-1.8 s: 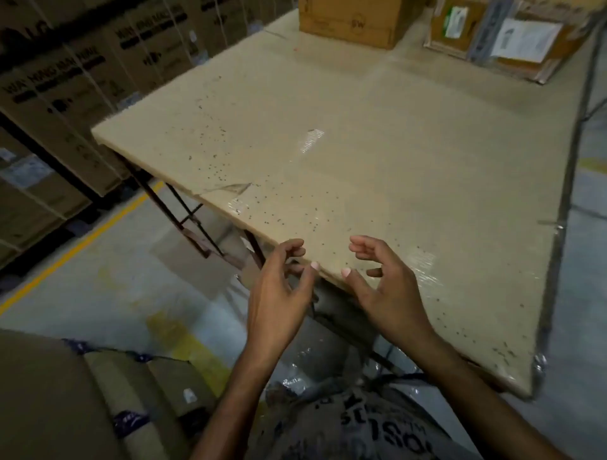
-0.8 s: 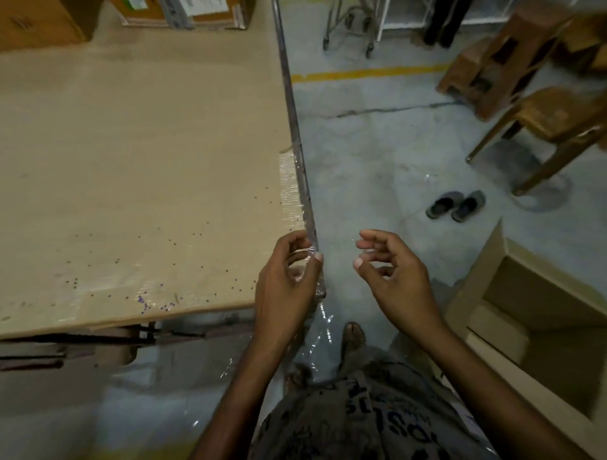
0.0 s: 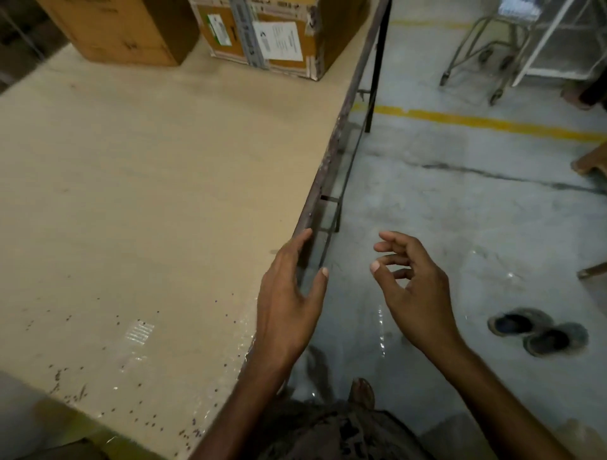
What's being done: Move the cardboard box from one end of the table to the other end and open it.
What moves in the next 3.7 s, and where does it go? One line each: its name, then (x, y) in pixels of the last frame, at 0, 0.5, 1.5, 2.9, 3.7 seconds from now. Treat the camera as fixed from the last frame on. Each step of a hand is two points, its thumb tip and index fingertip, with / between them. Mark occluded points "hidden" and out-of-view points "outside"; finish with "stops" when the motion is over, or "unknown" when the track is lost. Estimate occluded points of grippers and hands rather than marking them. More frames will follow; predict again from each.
yellow cardboard box with white printed tape: (280, 33) (280, 33) (280, 33) (289, 27) (267, 81)
left hand: (324, 268)/(309, 228) (344, 172)/(328, 144) (348, 17)/(338, 10) outside (311, 8)/(280, 25)
right hand: (376, 264)/(380, 236) (380, 162)/(392, 136) (371, 15)/outside outside outside

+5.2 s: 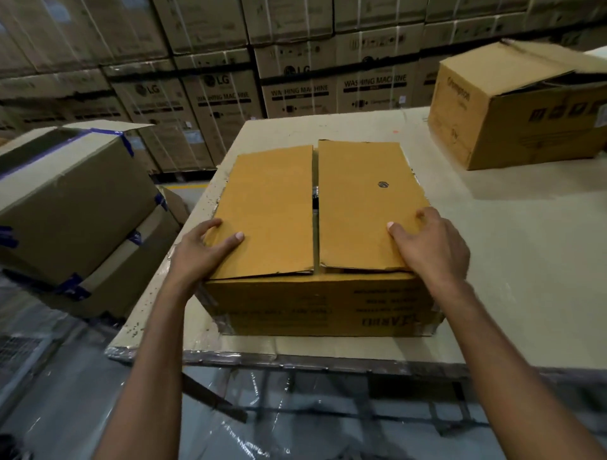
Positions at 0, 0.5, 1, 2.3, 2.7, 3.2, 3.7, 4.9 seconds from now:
yellow cardboard box with white printed tape: (321, 242) (322, 242) (319, 240) (306, 246) (297, 245) (295, 244) (306, 242) (320, 244)
left hand: (243, 228)/(224, 216) (239, 226)/(222, 211) (267, 266)/(269, 234) (156, 270)/(165, 265) (256, 232)/(265, 228) (335, 174)/(341, 170) (459, 248)/(460, 233) (328, 221)/(323, 207)
right hand: (393, 220)/(419, 212) (390, 222)/(418, 215) (325, 229)/(336, 215) (195, 256)/(185, 244) (299, 272)/(293, 230) (396, 240)/(393, 204) (509, 229)/(556, 202) (365, 230)/(363, 215)

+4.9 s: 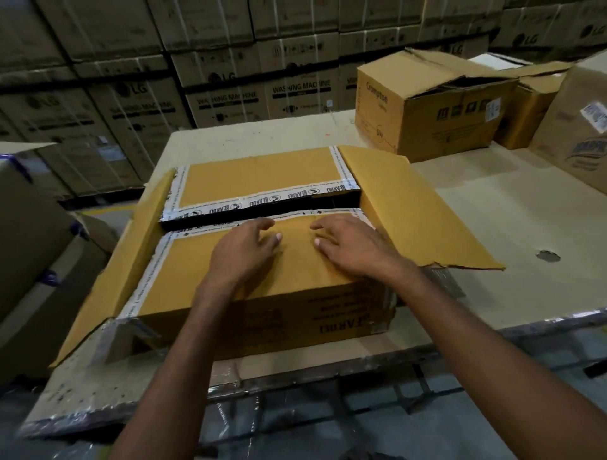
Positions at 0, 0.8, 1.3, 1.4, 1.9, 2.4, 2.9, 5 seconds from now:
yellow cardboard box with white printed tape: (270, 256) (277, 257) (269, 264) (268, 266) (267, 295) (286, 321) (278, 345) (263, 227)
left hand: (275, 233)/(268, 218) (228, 202)/(221, 187) (203, 156)/(201, 158) (202, 156)/(199, 158) (174, 248)/(179, 231) outside/(255, 438) outside/(265, 419) (176, 182)/(174, 182)
right hand: (314, 237)/(309, 221) (284, 193)/(285, 192) (286, 155)/(274, 145) (291, 154)/(282, 146) (326, 224)/(329, 218) outside/(366, 456) outside/(334, 416) (332, 143)/(328, 146)

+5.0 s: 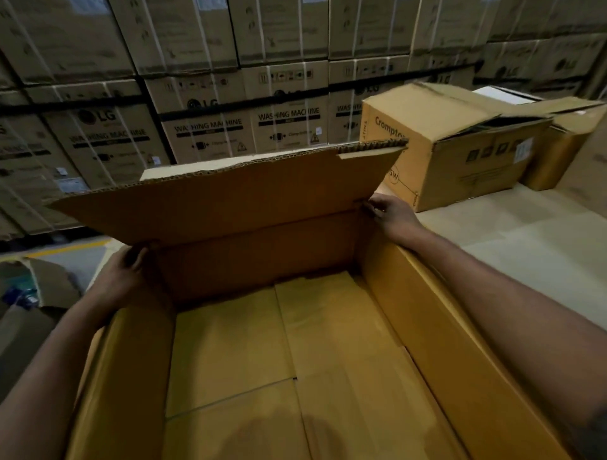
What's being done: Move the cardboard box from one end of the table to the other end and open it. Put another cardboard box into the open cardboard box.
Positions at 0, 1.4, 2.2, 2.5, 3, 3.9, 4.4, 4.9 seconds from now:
yellow cardboard box with white printed tape: (275, 322) (290, 363) (292, 374) (284, 366) (276, 365) (250, 336) stops
left hand: (149, 255)/(146, 251) (163, 265)/(157, 250) (149, 400)/(132, 340) outside outside outside outside outside
right hand: (365, 206)/(358, 208) (364, 226)/(356, 210) (429, 359)/(431, 292) outside/(492, 412) outside outside outside outside

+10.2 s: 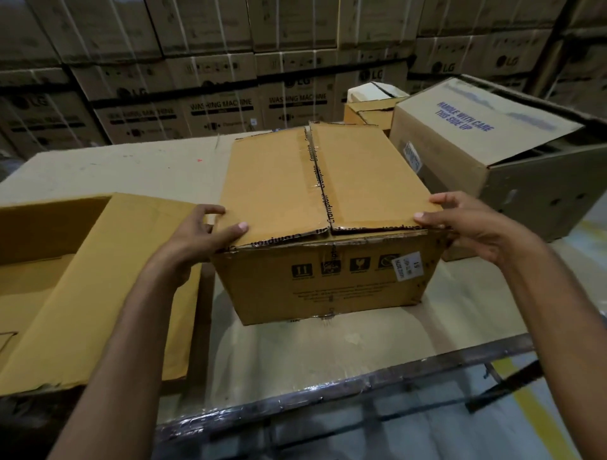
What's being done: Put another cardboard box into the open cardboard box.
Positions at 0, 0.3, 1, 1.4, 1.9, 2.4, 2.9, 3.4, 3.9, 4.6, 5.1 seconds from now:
brown Crompton cardboard box: (327, 226) (327, 227) (330, 208) (305, 160) (20, 140) outside outside outside outside outside outside
left hand: (246, 220)/(228, 209) (250, 203)/(224, 208) (229, 178)/(209, 181) (121, 114)/(102, 109) outside unknown
right hand: (413, 218)/(422, 202) (409, 195)/(415, 194) (438, 168)/(438, 156) (474, 100)/(462, 91) (312, 65)/(324, 49) outside outside outside outside outside outside/(8, 287)

